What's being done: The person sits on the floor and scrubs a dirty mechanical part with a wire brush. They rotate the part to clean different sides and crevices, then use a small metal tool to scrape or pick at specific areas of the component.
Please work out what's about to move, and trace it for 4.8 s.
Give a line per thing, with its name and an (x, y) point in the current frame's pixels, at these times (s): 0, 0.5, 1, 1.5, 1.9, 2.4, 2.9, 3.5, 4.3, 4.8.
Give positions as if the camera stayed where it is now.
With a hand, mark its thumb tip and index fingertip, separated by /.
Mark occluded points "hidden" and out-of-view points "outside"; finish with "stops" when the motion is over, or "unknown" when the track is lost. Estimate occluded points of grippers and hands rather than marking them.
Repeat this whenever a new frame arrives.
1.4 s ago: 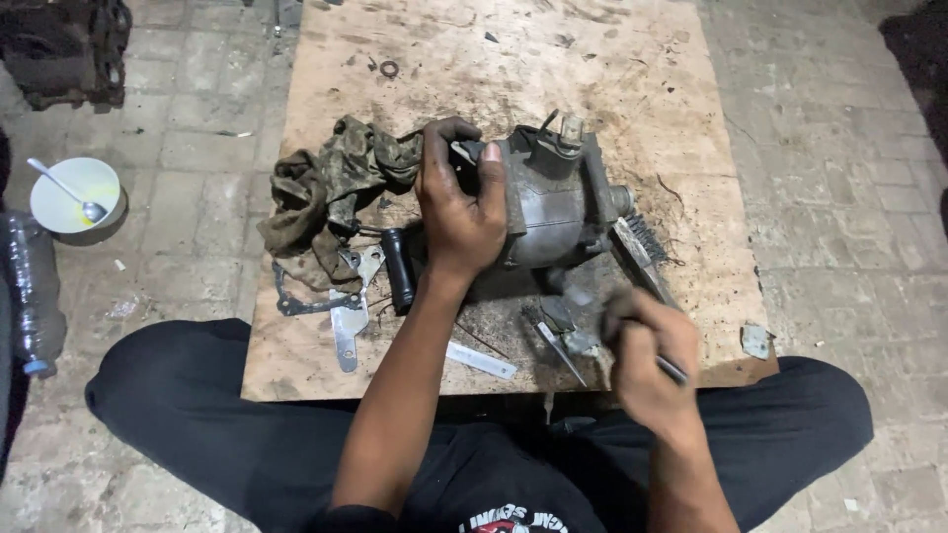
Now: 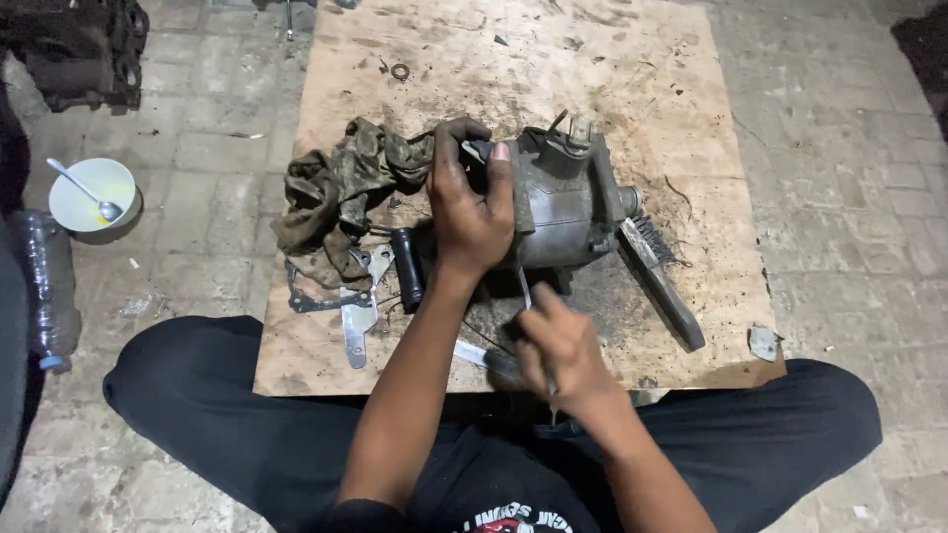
thin metal scraper tool: (536, 338) (631, 286) (589, 294) (612, 309) (617, 274) (590, 302) (594, 283) (570, 302) (580, 312) (601, 301)
right hand: (519, 336)/(518, 342) (628, 267)/(621, 269) (568, 251)/(564, 258) (572, 268)/(567, 274) (613, 252)/(600, 221) (585, 275)/(574, 267) (571, 262)/(570, 266) (558, 286)/(539, 272) (563, 289)/(543, 265) (576, 274)/(567, 252)

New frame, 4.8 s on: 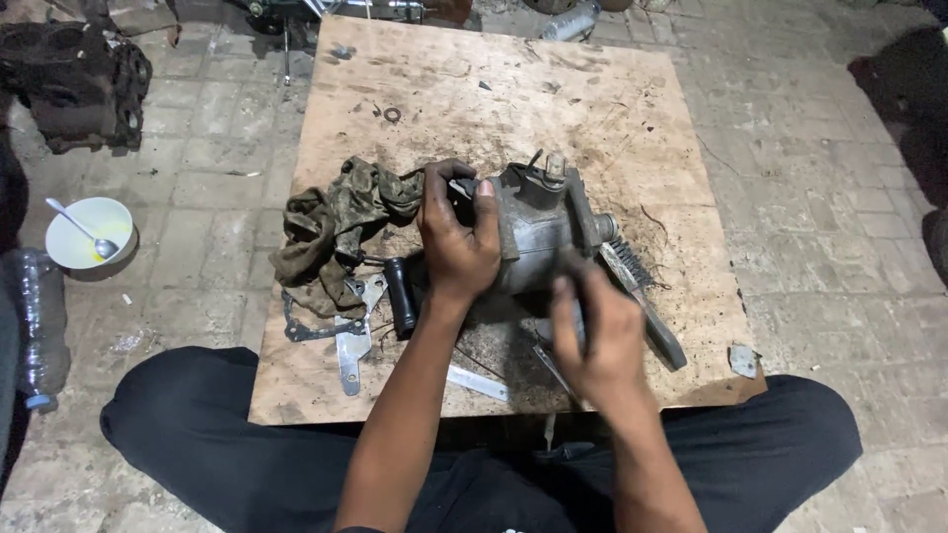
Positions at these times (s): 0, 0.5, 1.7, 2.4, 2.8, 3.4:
thin metal scraper tool: (578, 311) (580, 305) (593, 260) (587, 249) (582, 243) (582, 206)
right hand: (553, 287)/(545, 268) (560, 298)/(553, 284) (563, 260)/(546, 266) (575, 260)/(582, 298) (564, 234)/(557, 269) (564, 199)/(546, 205)

